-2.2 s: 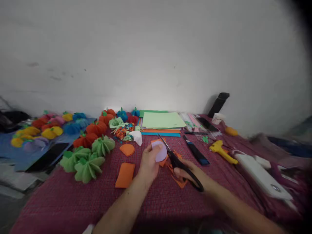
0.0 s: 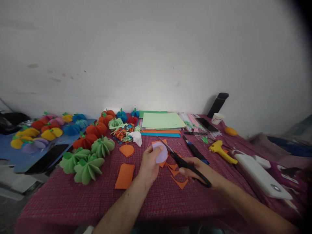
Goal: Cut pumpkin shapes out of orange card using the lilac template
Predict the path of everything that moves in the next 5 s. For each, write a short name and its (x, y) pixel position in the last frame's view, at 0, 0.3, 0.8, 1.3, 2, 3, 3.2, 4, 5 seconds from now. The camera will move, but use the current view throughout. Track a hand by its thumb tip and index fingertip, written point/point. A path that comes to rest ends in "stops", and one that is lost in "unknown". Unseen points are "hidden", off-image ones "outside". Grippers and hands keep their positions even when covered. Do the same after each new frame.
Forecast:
black-handled scissors: (182, 162) (184, 162) (188, 162) (187, 161) (186, 161) (192, 159) (191, 160) (193, 160) (195, 158)
lilac paper template: (160, 153) (161, 153) (164, 154) (165, 156) (165, 156) (167, 158) (167, 158) (168, 160) (170, 163)
orange card piece: (159, 149) (161, 149) (163, 150) (165, 152) (165, 153) (166, 153) (166, 153) hidden hidden
left hand: (164, 147)/(162, 145) (165, 148)/(163, 146) (168, 150)/(166, 149) (169, 152)/(168, 151) (169, 152)/(168, 151) (172, 154)/(171, 153) (171, 154)/(170, 153) (173, 156)/(171, 156) (176, 160)/(174, 159)
right hand: (180, 172)/(183, 174) (183, 171)/(185, 173) (190, 171)/(186, 171) (189, 171)/(187, 170) (187, 170)/(187, 171) (196, 169)/(195, 170) (193, 169)/(196, 172) (198, 172)/(194, 171) (201, 170)/(194, 168)

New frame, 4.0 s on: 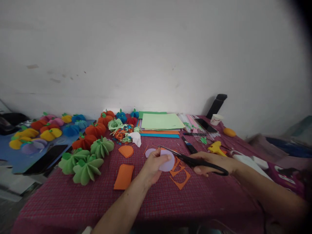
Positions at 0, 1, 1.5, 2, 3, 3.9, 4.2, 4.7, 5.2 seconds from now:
black-handled scissors: (192, 161) (194, 159) (194, 158) (194, 156) (184, 158) stops
lilac paper template: (167, 161) (169, 163) (169, 163) (168, 164) (159, 150) (165, 143) (168, 142) (169, 141) (162, 145)
left hand: (172, 157)/(170, 157) (175, 160)/(173, 160) (175, 161)/(174, 160) (175, 161)/(173, 161) (161, 146)/(160, 145) (164, 149)/(160, 142) (164, 149)/(160, 141) (164, 149)/(162, 145) (162, 147)/(159, 146)

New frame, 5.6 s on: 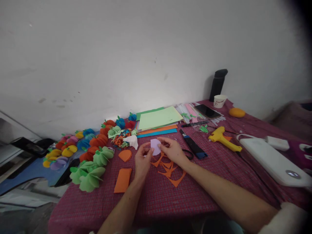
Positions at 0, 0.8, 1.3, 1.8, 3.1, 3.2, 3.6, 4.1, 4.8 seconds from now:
lilac paper template: (156, 147) (157, 149) (155, 147) (157, 149) (159, 149) (159, 148) (159, 151) stops
orange card piece: hidden hidden hidden (153, 147) (125, 152) (125, 153) stops
left hand: (153, 149)/(150, 144) (155, 150)/(154, 150) (153, 149)/(150, 146) (153, 151)/(153, 147) (122, 153)/(123, 150) unknown
right hand: (159, 145)/(157, 140) (158, 146)/(158, 141) (158, 146)/(157, 142) (159, 148)/(154, 142) (163, 143)/(161, 142) (163, 144)/(161, 142) (162, 145)/(162, 141) (162, 146)/(160, 143) (160, 148)/(159, 151)

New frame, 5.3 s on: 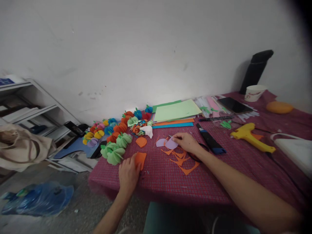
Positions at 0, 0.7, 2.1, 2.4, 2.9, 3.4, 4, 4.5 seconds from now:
lilac paper template: (172, 143) (169, 146) (174, 143) (174, 143) (175, 144) (176, 148) (165, 136) (166, 135)
orange card piece: (140, 160) (162, 144) (176, 147) (176, 147) (177, 146) (178, 149) (165, 134) (167, 134)
left hand: (139, 163)/(136, 154) (158, 142)/(160, 144) (170, 139)/(173, 144) (170, 139)/(173, 145) (170, 140)/(172, 146) (175, 146)/(171, 153) (165, 135)/(168, 138) (165, 135)/(167, 141)
right hand: (173, 139)/(171, 141) (171, 139)/(171, 140) (172, 136)/(173, 136) (173, 136)/(173, 135) (172, 136)/(173, 133) (171, 141)/(172, 137) (171, 134)/(172, 133) (166, 141)/(168, 145)

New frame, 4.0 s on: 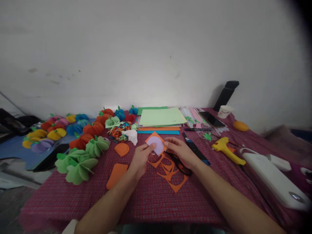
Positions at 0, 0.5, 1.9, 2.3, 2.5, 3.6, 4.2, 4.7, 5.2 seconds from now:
black-handled scissors: (176, 161) (176, 161) (176, 161) (176, 161) (176, 161) (166, 154) (148, 158) stops
lilac paper template: (156, 145) (156, 144) (156, 152) (155, 151) (150, 145) (132, 134) (132, 136) stops
orange card piece: (156, 143) (157, 143) (157, 151) (155, 149) (149, 143) (130, 133) (129, 134) stops
left hand: (156, 145)/(158, 147) (157, 145)/(157, 151) (161, 154)/(162, 152) (160, 151)/(160, 150) (153, 144)/(153, 144) (134, 134)/(132, 133) (133, 134)/(133, 132) (135, 135)/(135, 133) (135, 136)/(135, 134)
right hand: (164, 144)/(163, 142) (157, 152)/(157, 157) (160, 162)/(159, 163) (160, 160)/(161, 163) (160, 157)/(160, 160) (165, 166)/(163, 154) (149, 165)/(147, 155) stops

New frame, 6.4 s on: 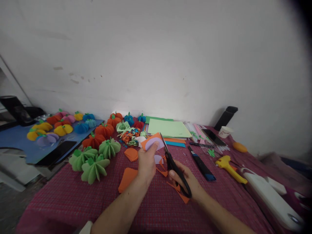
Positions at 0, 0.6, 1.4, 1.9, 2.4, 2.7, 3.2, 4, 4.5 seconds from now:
black-handled scissors: (171, 163) (176, 164) (178, 164) (183, 165) (190, 165) (192, 166) (191, 166) (193, 165) (197, 164)
lilac paper template: (155, 144) (158, 146) (159, 146) (160, 147) (163, 150) (165, 152) (167, 153) (168, 155) (170, 156)
orange card piece: (153, 141) (155, 143) (156, 144) (158, 145) (161, 147) (163, 148) (165, 150) (167, 151) (169, 153)
left hand: (158, 143)/(156, 142) (161, 145)/(160, 143) (162, 146)/(161, 144) (164, 146)/(163, 145) (166, 148)/(165, 147) (169, 150)/(169, 149) (171, 153)/(171, 151) (173, 155)/(173, 153) (175, 157)/(175, 156)
right hand: (169, 172)/(165, 163) (175, 173)/(170, 160) (177, 174)/(171, 161) (182, 175)/(173, 161) (190, 176)/(179, 163) (193, 177)/(182, 163) (192, 175)/(179, 162) (194, 175)/(181, 165) (200, 176)/(191, 171)

